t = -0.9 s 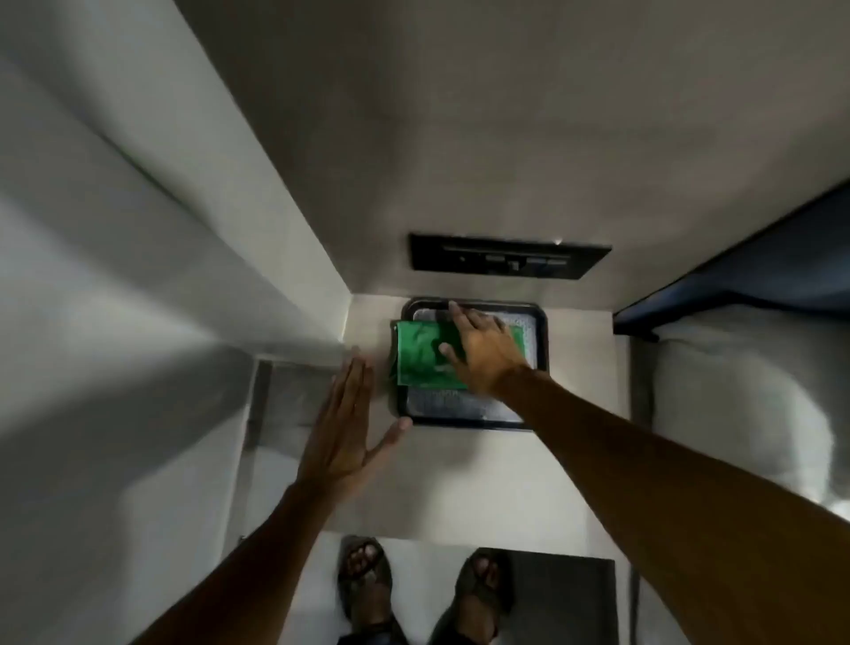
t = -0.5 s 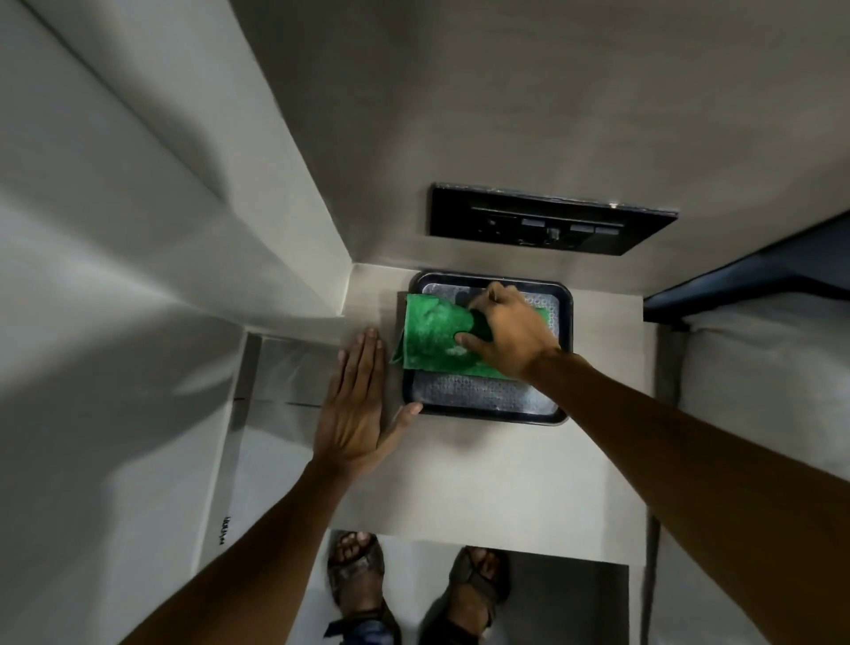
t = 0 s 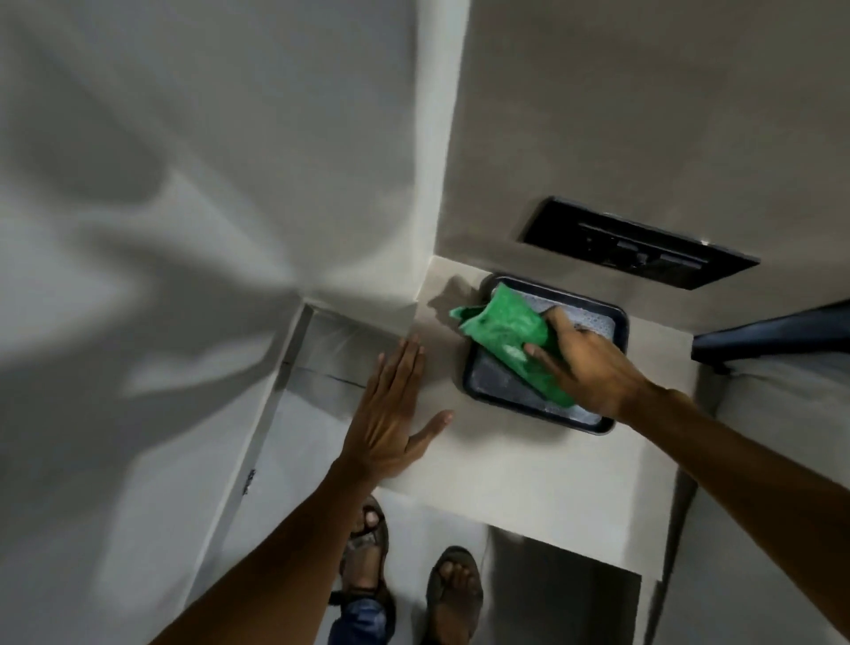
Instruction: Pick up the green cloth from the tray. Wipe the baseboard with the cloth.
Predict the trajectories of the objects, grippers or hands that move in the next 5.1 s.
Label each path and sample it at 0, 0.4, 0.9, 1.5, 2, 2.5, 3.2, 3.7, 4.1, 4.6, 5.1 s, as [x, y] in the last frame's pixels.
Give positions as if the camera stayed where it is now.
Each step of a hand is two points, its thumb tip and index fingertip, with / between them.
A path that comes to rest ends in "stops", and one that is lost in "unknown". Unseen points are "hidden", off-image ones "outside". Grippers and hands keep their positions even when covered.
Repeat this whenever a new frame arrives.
green cloth: [518, 342] [328, 376] [237, 472] [255, 487] [258, 484] [253, 500] [250, 514] [253, 508] [255, 497] [251, 508] [247, 519]
left hand: [448, 407]/[416, 347] [337, 496]/[296, 439] [265, 554]/[224, 536] [285, 558]/[241, 552] [281, 561]/[241, 556] [280, 560]/[235, 560] [269, 566]/[228, 570] stops
right hand: [526, 348]/[538, 331] [356, 386]/[354, 364] [269, 461]/[244, 449] [267, 512]/[248, 487] [259, 508]/[253, 477] [260, 523]/[245, 498] [260, 539]/[241, 512] [265, 526]/[249, 501] [259, 523]/[247, 494] [255, 528]/[242, 506] [243, 548]/[237, 522]

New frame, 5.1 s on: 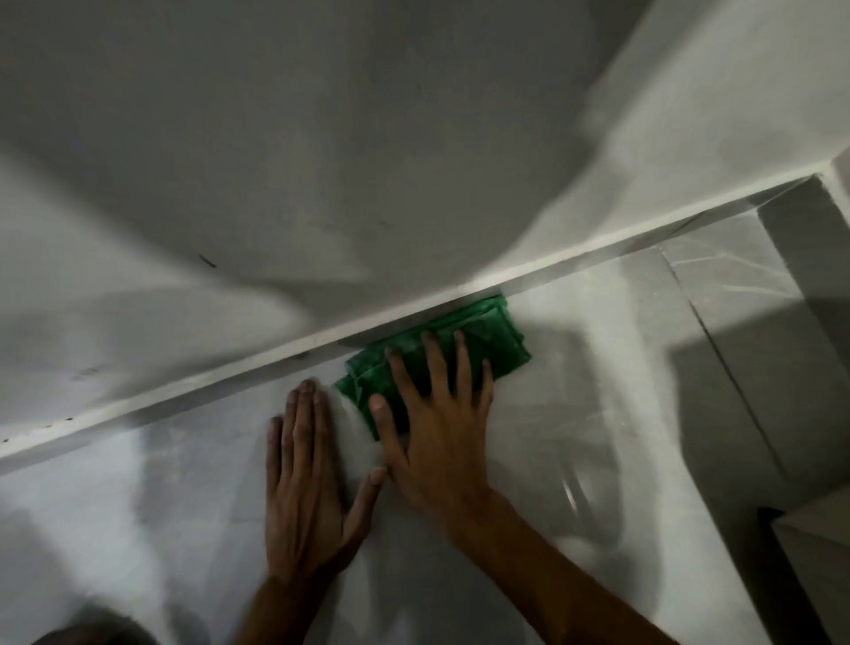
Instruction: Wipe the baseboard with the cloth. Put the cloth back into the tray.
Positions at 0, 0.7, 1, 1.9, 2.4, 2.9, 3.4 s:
green cloth: [433, 362] [460, 352] [428, 368] [488, 456] [795, 440] hidden hidden
left hand: [376, 459]/[316, 393] [373, 452]/[312, 392] [375, 450]/[310, 390] [376, 450]/[328, 387] [491, 487]/[420, 306] unknown
right hand: [382, 393]/[400, 348] [440, 389]/[445, 332] [388, 409]/[404, 350] [483, 433]/[469, 440] outside/[800, 371] unknown

